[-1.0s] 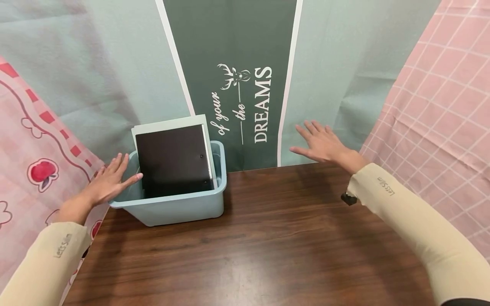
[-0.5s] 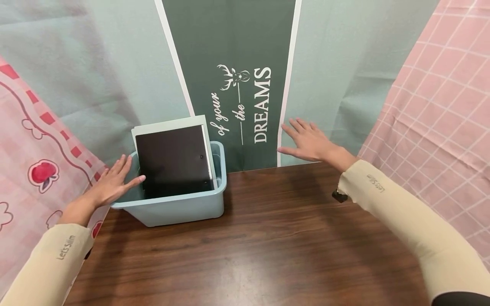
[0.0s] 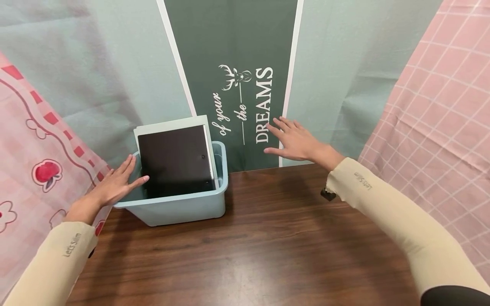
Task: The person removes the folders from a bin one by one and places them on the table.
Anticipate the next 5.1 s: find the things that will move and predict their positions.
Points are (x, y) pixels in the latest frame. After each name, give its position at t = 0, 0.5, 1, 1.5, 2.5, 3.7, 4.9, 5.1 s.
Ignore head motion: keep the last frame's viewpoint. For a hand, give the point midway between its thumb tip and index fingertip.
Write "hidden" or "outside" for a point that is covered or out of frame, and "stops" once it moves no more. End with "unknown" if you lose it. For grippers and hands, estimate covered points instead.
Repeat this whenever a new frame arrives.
right hand: (272, 137) (256, 139) (244, 141) (233, 142) (208, 144) (203, 143) (195, 148) (193, 151)

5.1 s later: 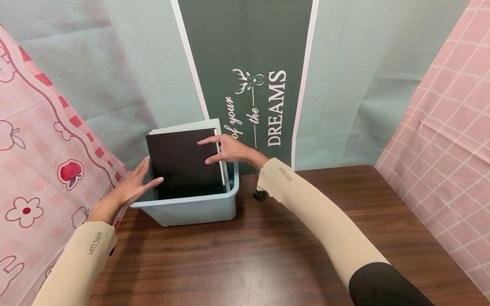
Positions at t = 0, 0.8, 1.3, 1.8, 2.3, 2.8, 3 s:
black folder: (186, 168) (193, 166) (195, 162) (200, 156) (203, 149) (211, 136) (214, 132)
right hand: (205, 153) (213, 153) (216, 148) (223, 139) (226, 131) (236, 121) (242, 118)

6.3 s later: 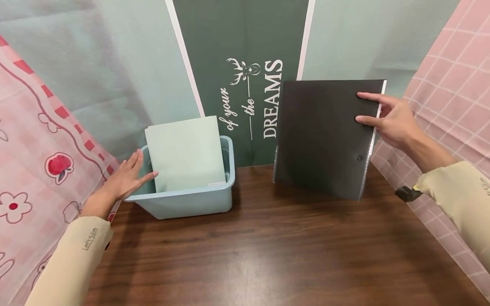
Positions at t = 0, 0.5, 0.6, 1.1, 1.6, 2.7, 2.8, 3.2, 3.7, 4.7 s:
black folder: (325, 138) (341, 154) (344, 156) (357, 163) (364, 171) (362, 177) (362, 178) (360, 180) (358, 183) (356, 188)
right hand: (363, 107) (371, 117) (373, 119) (380, 125) (380, 138) (370, 152) (370, 154) (368, 157) (366, 161) (368, 167)

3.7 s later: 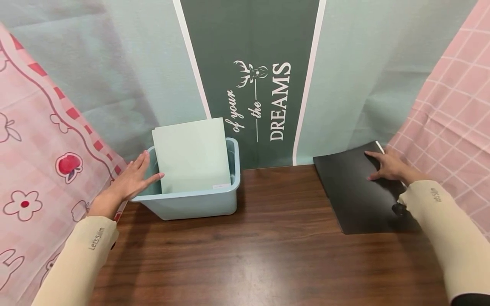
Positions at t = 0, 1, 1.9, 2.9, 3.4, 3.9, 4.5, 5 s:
black folder: (367, 190) (364, 193) (360, 198) (361, 214) stops
right hand: (376, 166) (377, 172) (375, 175) (360, 158) (345, 150) (329, 149) (310, 149) (295, 146)

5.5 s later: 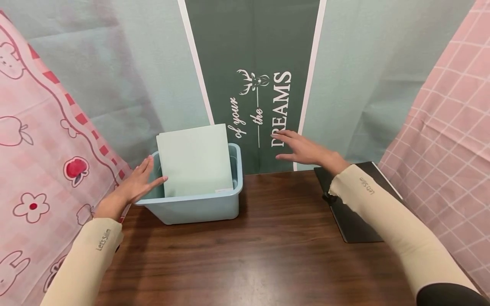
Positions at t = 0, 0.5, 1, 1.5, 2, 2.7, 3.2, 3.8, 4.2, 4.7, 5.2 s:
right hand: (280, 148) (271, 146) (264, 145) (254, 144) (244, 144) (235, 140) (228, 138) (224, 137) (222, 137) (218, 140) (212, 145)

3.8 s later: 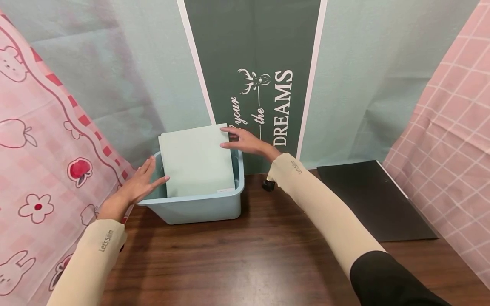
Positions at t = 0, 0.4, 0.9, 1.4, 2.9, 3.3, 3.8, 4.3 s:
pale green folder: (198, 166) (199, 166) (198, 165) (197, 165) (203, 160) (206, 156) (207, 150) (210, 143)
right hand: (225, 136) (223, 137) (219, 140) (213, 145) (222, 143) (226, 138) (229, 132) (235, 125)

